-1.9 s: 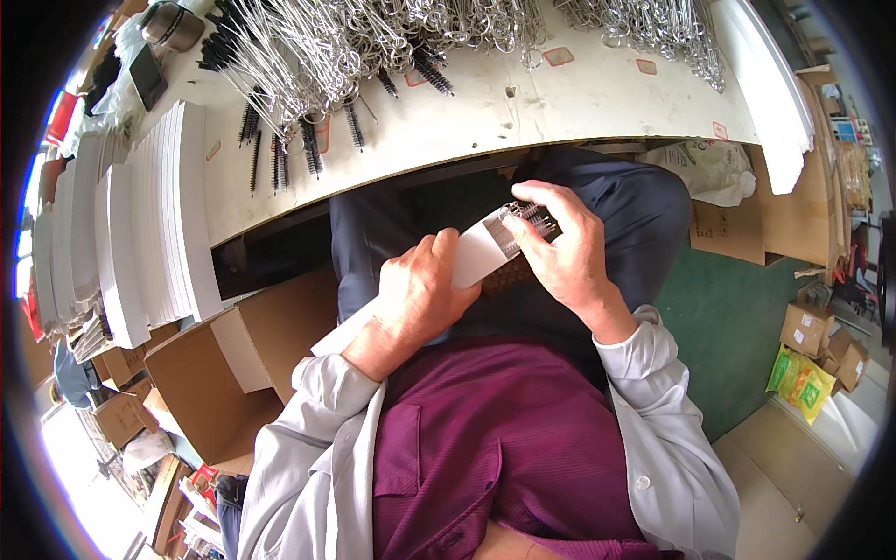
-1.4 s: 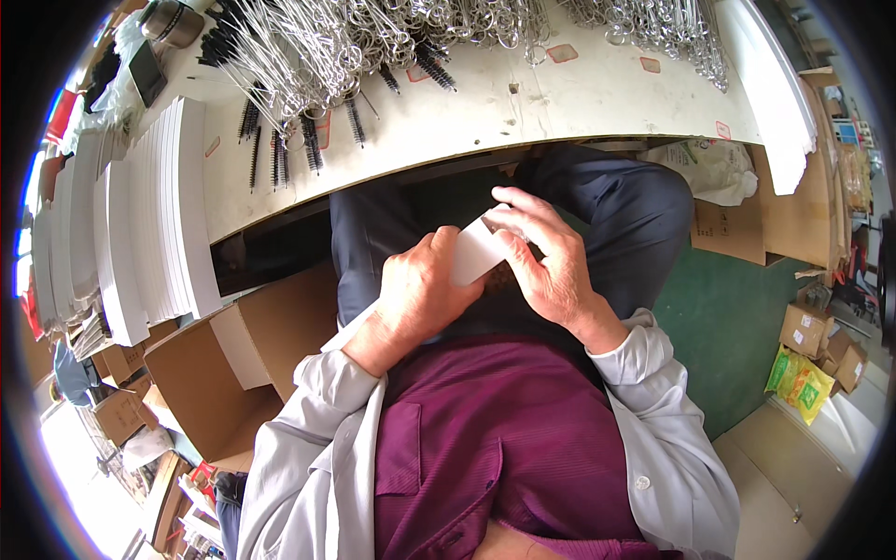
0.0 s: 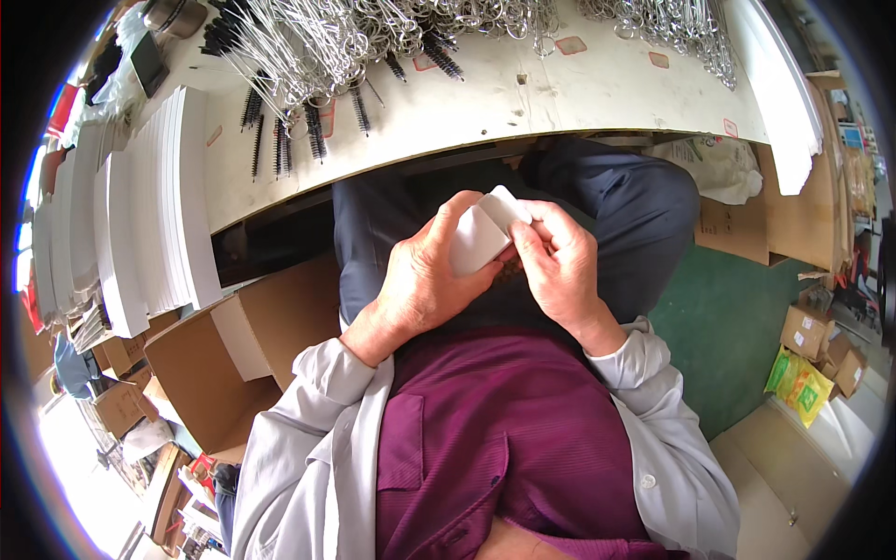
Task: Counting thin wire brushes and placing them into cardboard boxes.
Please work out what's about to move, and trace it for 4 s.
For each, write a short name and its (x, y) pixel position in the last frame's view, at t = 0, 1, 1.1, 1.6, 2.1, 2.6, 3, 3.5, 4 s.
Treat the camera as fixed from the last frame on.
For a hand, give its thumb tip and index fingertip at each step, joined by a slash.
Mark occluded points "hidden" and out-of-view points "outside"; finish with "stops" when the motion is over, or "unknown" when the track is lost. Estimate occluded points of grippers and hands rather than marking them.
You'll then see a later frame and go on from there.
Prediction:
long white cardboard box: (473, 242) (469, 251) (469, 250) (471, 250) (477, 254) (474, 255) (466, 252) (456, 250) (418, 260)
left hand: (494, 266)/(477, 194) (494, 261)/(463, 202) (493, 260)/(462, 201) (493, 258)/(467, 217) (484, 266)/(468, 232) (487, 266)/(466, 229) (481, 263)/(460, 219) (474, 263)/(454, 220) (430, 293)/(394, 236)
right hand: (513, 224)/(509, 203) (483, 243)/(479, 230) (479, 241)/(474, 231) (475, 229)/(480, 229) (486, 229)/(490, 238) (484, 228)/(490, 240) (480, 244)/(480, 235) (464, 261)/(463, 217) (481, 199)/(475, 169)

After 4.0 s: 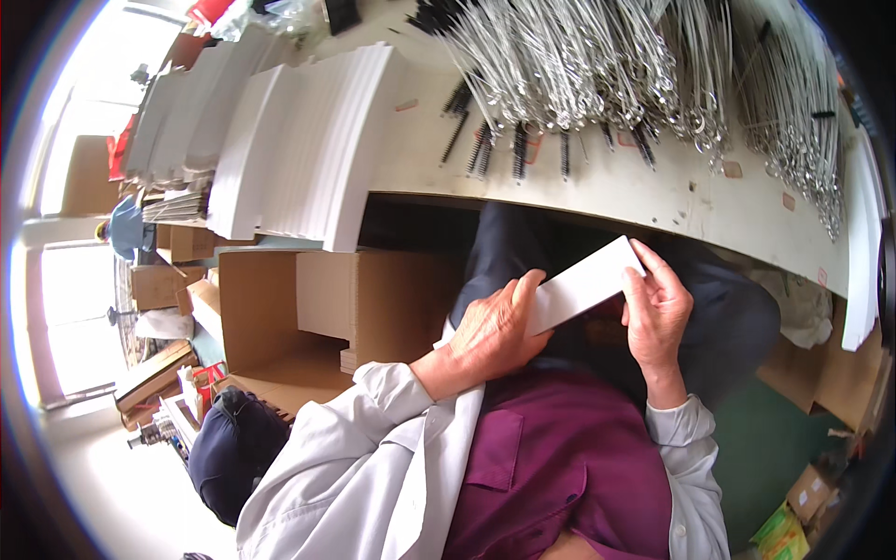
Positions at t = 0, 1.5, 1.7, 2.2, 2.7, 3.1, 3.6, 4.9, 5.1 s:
long white cardboard box: hidden hidden hidden (863, 231) (859, 233) (869, 247) (762, 130) (557, 229) (550, 233)
left hand: (547, 332)/(541, 271) (385, 134)/(373, 119) (411, 124)/(404, 108) (423, 127)/(412, 111) (421, 127)/(409, 113) (420, 128)/(410, 113) (533, 223)/(538, 192) (612, 261)/(651, 213) (606, 260)/(643, 214)
right hand: (626, 271)/(629, 243) (655, 196)/(652, 192) (727, 217)/(728, 213) (840, 307)/(864, 294) (842, 308)/(864, 300) (853, 312)/(872, 314) (784, 303)/(823, 269) (667, 276)/(699, 247) (663, 270)/(688, 246)

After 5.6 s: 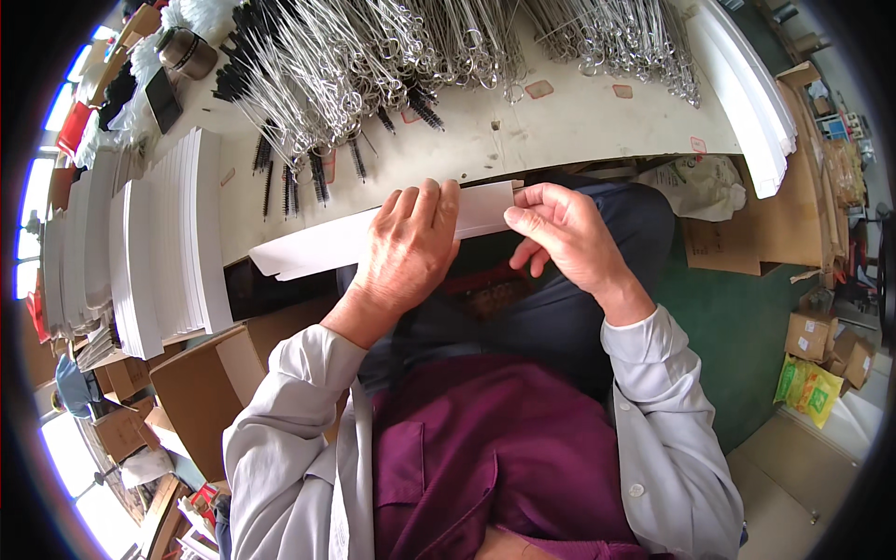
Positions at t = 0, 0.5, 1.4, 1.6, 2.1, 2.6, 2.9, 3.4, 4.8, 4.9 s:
long white cardboard box: (381, 235) (383, 239) (426, 211) (436, 207) (441, 161) (455, 173) (446, 176) (431, 180) (443, 259) (445, 262)
left hand: (444, 240)/(451, 180) (447, 241)/(454, 192) (437, 240)/(428, 176) (454, 236)/(446, 169) (450, 190)/(433, 135) (463, 206)/(439, 150) (385, 219)/(390, 168) (370, 225)/(374, 175) (452, 296)/(428, 242) (459, 298)/(432, 243)
right hand: (511, 210)/(505, 208) (518, 205)/(498, 217) (503, 222)/(496, 166) (490, 220)/(481, 166) (511, 168)/(497, 124) (489, 201)/(479, 142) (520, 180)/(507, 132) (466, 209)/(454, 151) (485, 264)/(489, 230) (476, 271)/(479, 238)

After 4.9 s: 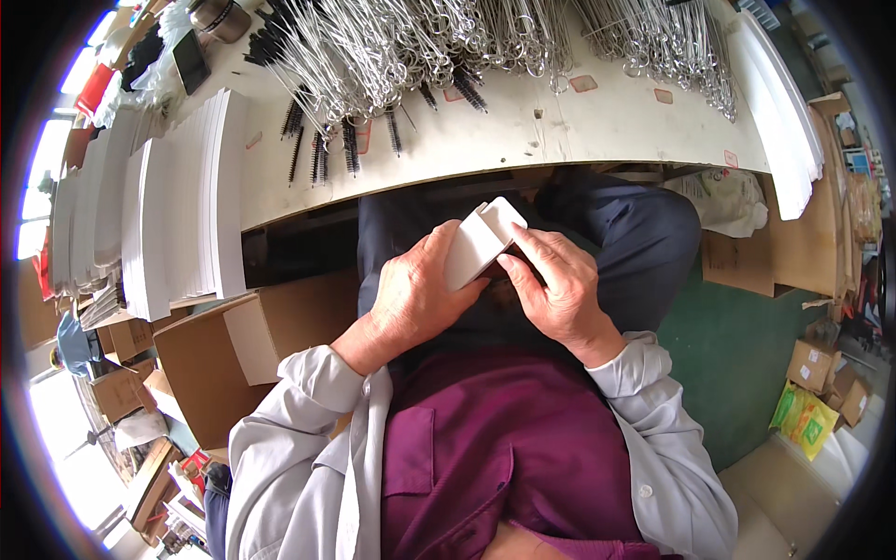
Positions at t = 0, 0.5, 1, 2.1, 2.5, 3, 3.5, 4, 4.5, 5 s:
long white cardboard box: (473, 246) (478, 267) (478, 273) (473, 278) (461, 274) (456, 271) (428, 277) (303, 227) (268, 199) (243, 196)
left hand: (482, 285)/(461, 226) (491, 291)/(481, 233) (490, 293)/(484, 248) (491, 291)/(468, 253) (485, 287)/(457, 248) (476, 285)/(455, 244) (446, 319)/(417, 256) (337, 247)/(295, 219) (287, 163)/(258, 184) (340, 149)/(325, 150)
right hand: (503, 258)/(512, 225) (489, 273)/(491, 277) (488, 273)/(494, 247) (490, 253)/(493, 265) (475, 271)/(479, 250) (464, 283)/(464, 242) (496, 220)/(489, 186) (471, 184)/(464, 164) (478, 182)/(475, 171) (458, 180)/(458, 170)

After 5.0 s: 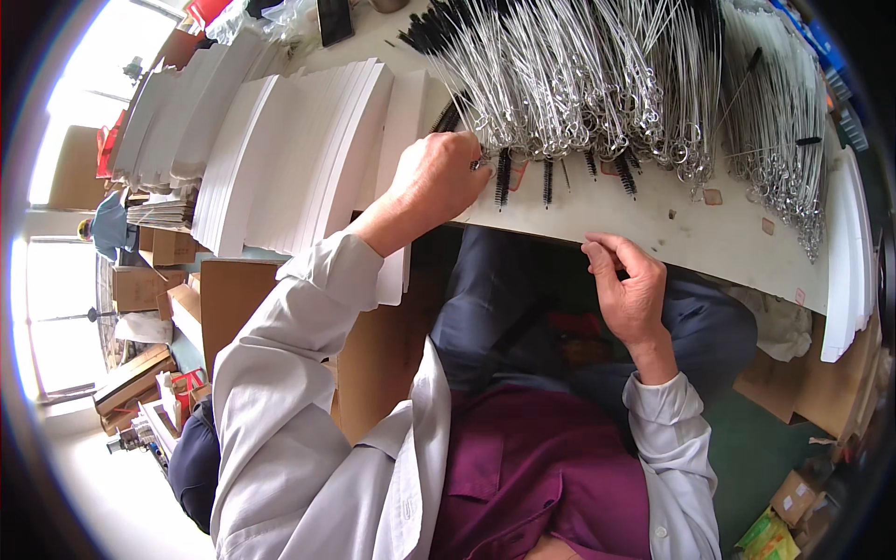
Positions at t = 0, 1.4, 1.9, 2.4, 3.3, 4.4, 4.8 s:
set of thin wire brushes on a ring: (456, 109) (450, 91) (436, 81) (397, 24) (290, 26) (771, 259) (761, 237)
left hand: (487, 169)/(470, 162) (470, 151)/(465, 163) (450, 138)/(451, 150) (362, 44)/(382, 55) (97, 131)/(127, 96) (645, 331)/(640, 329) (670, 225)/(666, 213)
right hand: (591, 246)/(592, 237) (493, 140)/(491, 117) (484, 132)/(491, 131) (484, 122)/(485, 114) (479, 191)/(477, 168) (784, 253)/(756, 222) (758, 227)/(739, 215)

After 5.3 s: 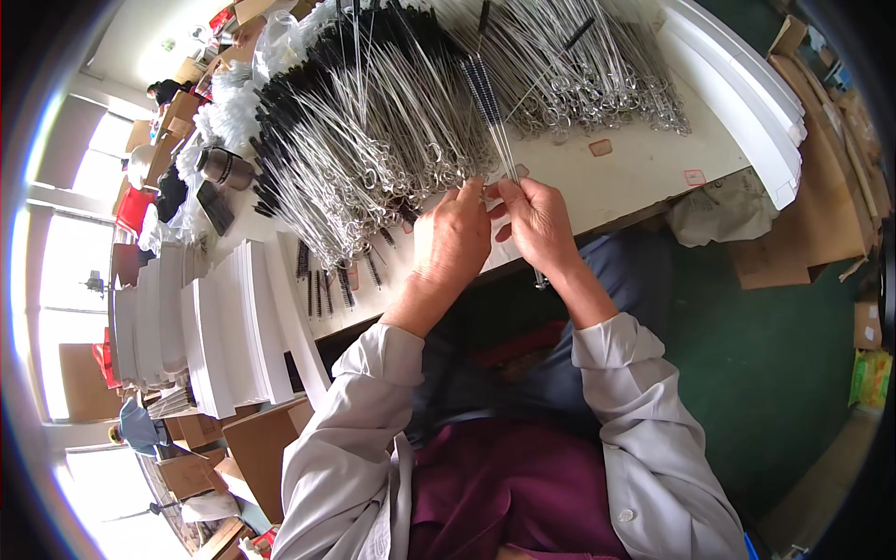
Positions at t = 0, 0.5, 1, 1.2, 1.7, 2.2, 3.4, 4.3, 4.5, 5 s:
set of thin wire brushes on a ring: (508, 165) (543, 173) (586, 131) (596, 103) (656, 36) hidden (777, 65) (584, 87) (536, 118) (496, 39)
set of thin wire brushes on a ring: (469, 140) (476, 131) (498, 105) (504, 93) (523, 29) (600, 4) (644, 94) (449, 218) (426, 226) (433, 269)
left hand: (481, 207)/(476, 179) (489, 216)/(501, 200) (507, 200)/(510, 184) (513, 181)/(506, 146) (516, 168)/(496, 129) (517, 162)/(500, 133) (515, 159)/(516, 134) (452, 89)/(456, 82) (410, 135)/(410, 132) (360, 193)/(362, 200)
right hand: (502, 178)/(488, 195) (530, 195)/(510, 209) (575, 137)/(543, 152) (587, 110)/(548, 120) outside unknown

